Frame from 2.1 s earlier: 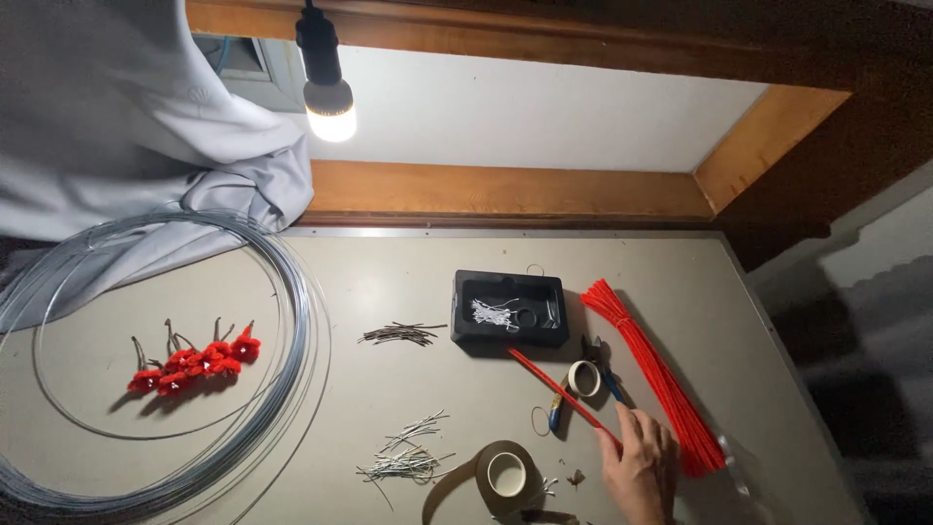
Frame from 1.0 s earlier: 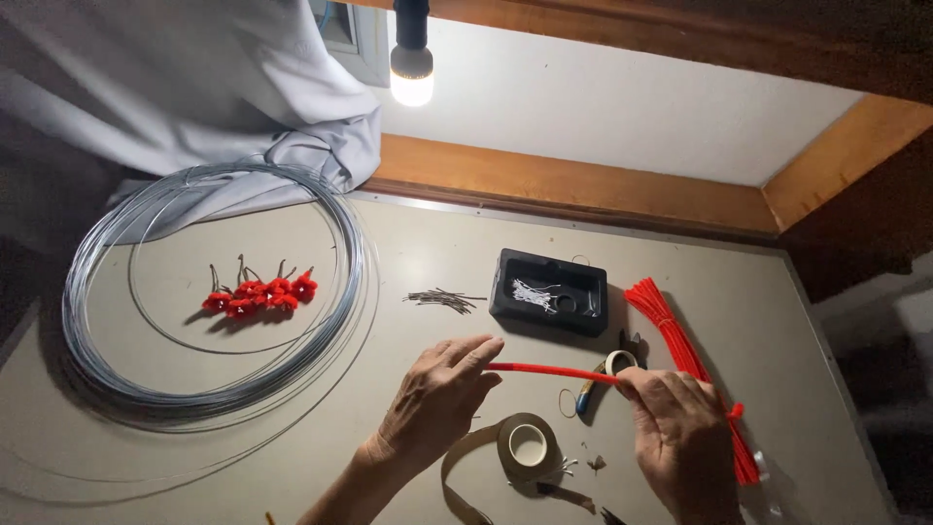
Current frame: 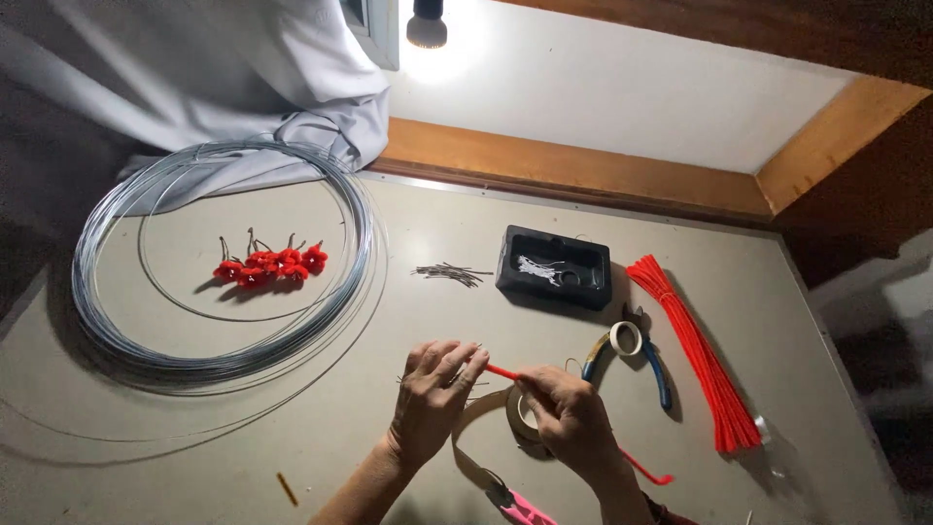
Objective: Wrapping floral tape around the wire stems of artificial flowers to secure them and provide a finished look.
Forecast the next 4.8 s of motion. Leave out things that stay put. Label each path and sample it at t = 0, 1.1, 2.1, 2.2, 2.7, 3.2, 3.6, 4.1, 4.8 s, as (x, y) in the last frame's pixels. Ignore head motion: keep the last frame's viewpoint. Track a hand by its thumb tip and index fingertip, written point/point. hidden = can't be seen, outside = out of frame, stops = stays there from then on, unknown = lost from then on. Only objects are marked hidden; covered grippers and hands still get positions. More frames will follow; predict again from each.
red pipe cleaner: (542, 391) (512, 392) (520, 436) (518, 447) (514, 443) (519, 444) (525, 437) (502, 384) (491, 374)
left hand: (479, 363)/(485, 352) (494, 387)/(497, 380) (493, 393)/(494, 398) (497, 409)/(495, 411) (504, 412)/(499, 419) (505, 405)/(501, 414) (507, 403)/(504, 416) (495, 379)/(498, 380) (480, 370)/(484, 367)
right hand: (521, 387)/(512, 376) (516, 410)/(495, 374) (526, 414)/(507, 375) (528, 412)/(511, 375) (509, 404)/(503, 397) (517, 403)/(504, 393) (510, 391)/(507, 399) (507, 389)/(501, 389) (497, 388)/(486, 368)

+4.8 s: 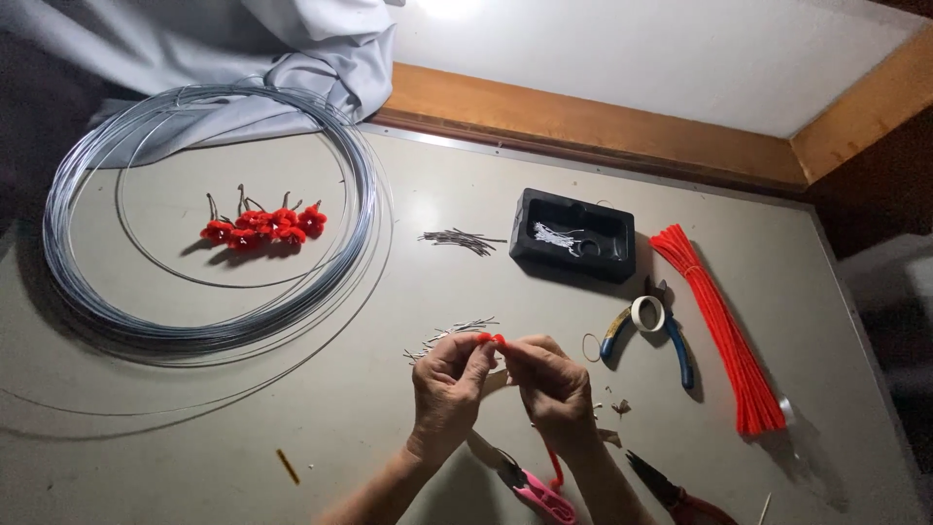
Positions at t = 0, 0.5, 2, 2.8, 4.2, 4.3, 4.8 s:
red pipe cleaner: (503, 350) (498, 343) (486, 395) (473, 402) (506, 362) stops
left hand: (491, 346)/(495, 342) (498, 355)/(501, 339) (498, 356)/(503, 362) (493, 350)/(489, 367) (500, 373)/(503, 380) (499, 373)/(502, 380) (517, 375)/(522, 380)
right hand: (509, 365)/(498, 343) (511, 365)/(501, 340) (515, 362)/(515, 363) (502, 367)/(501, 359) (514, 363)/(520, 360) (510, 365)/(512, 351) (527, 360)/(521, 364)

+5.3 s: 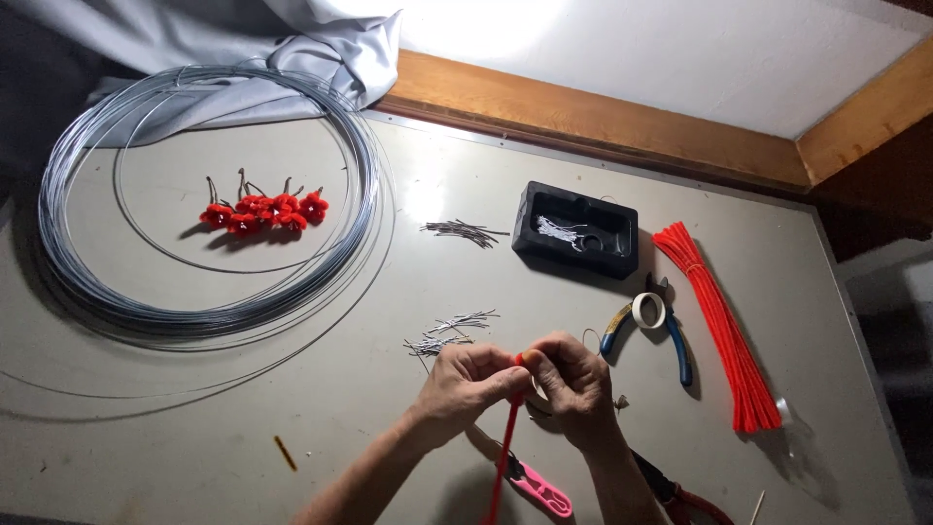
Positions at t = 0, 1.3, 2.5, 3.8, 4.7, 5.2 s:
red pipe cleaner: (515, 401) (497, 343) (490, 384) (503, 351) (502, 354) (509, 367)
left hand: (525, 373)/(527, 377) (493, 340)/(494, 341) (500, 359)/(503, 355) (499, 344)/(498, 347) (495, 344)/(491, 346) (500, 374)/(505, 373)
right hand: (529, 356)/(523, 362) (516, 354)/(504, 338) (512, 364)/(512, 346) (512, 357)/(504, 342) (503, 368)/(498, 346) (519, 374)/(514, 388)

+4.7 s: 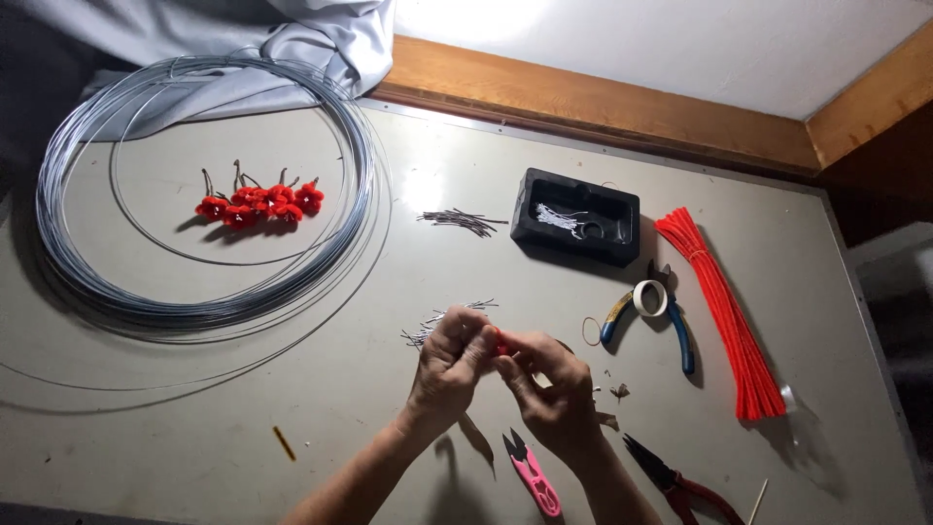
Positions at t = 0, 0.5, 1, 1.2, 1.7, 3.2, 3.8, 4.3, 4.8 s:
red pipe cleaner: (500, 346) (508, 359) (496, 350) (485, 363) (488, 363) (519, 354) (487, 373) (499, 341) (505, 339)
left hand: (494, 335)/(489, 337) (498, 365)/(503, 365) (498, 331)/(494, 344) (501, 347)/(507, 347) (502, 351)/(505, 349) (513, 359)/(519, 367) (508, 346)/(511, 339) (495, 337)/(490, 338) (495, 331)/(494, 332)
right hand: (501, 360)/(497, 338) (518, 365)/(513, 380) (507, 357)/(505, 346) (516, 358)/(514, 348) (515, 350)/(514, 349) (530, 350)/(526, 360) (515, 357)/(508, 334) (498, 357)/(495, 361) (524, 357)/(515, 338)

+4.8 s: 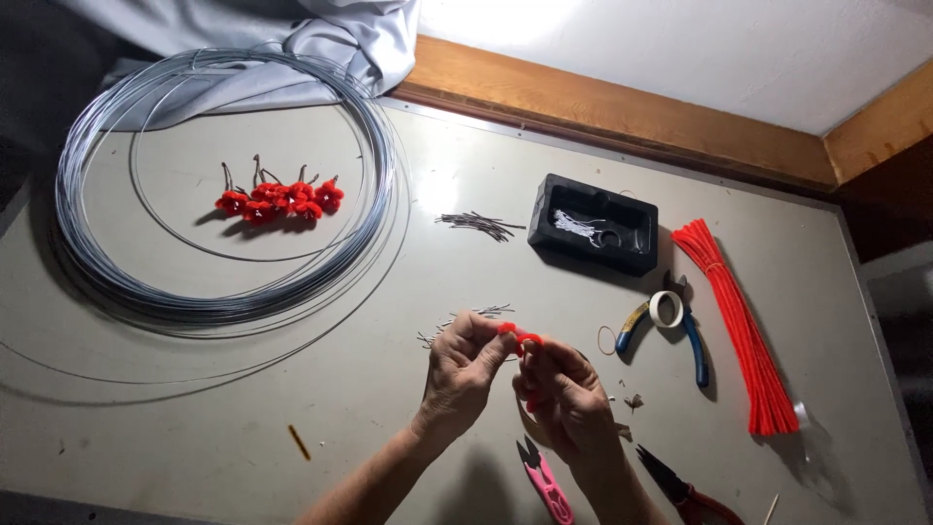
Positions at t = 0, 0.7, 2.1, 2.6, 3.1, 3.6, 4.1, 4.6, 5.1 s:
red pipe cleaner: (520, 343) (515, 341) (514, 368) (523, 347) (519, 347) (534, 376) (511, 348) (528, 362) (504, 356)
left hand: (512, 335)/(510, 335) (518, 356)/(516, 343) (520, 348)/(518, 352) (520, 348)/(516, 352) (518, 351)/(514, 352) (515, 374)/(526, 377) (507, 340)/(504, 348) (514, 367)/(518, 370) (508, 336)/(501, 348)
right hand: (538, 361)/(530, 342) (522, 361)/(519, 339) (533, 358)/(538, 355) (534, 355)/(530, 350) (523, 357)/(525, 355) (530, 376)/(530, 391) (522, 356)/(518, 350) (526, 365)/(518, 379) (521, 366)/(518, 355)

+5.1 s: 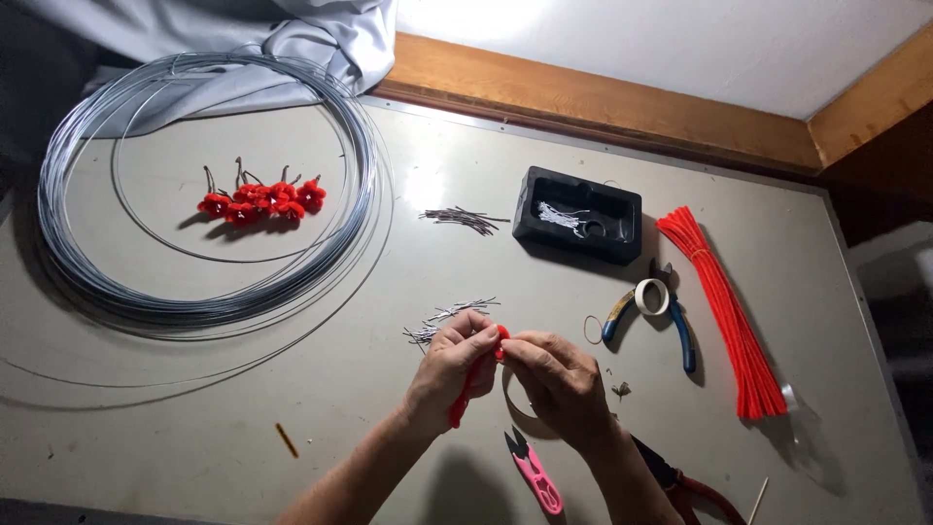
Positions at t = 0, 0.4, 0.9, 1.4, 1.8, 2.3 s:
red pipe cleaner: (493, 350) (506, 349) (509, 363) (507, 380) (498, 333) (503, 337)
left hand: (497, 330)/(490, 343) (508, 342)/(506, 348) (514, 368)/(506, 366) (518, 378)/(503, 378) (493, 323)/(489, 328) (496, 329)/(491, 338)
right hand: (509, 359)/(505, 348) (520, 348)/(521, 349) (519, 359)/(516, 362) (516, 369)/(515, 379) (504, 355)/(500, 346) (521, 358)/(511, 346)

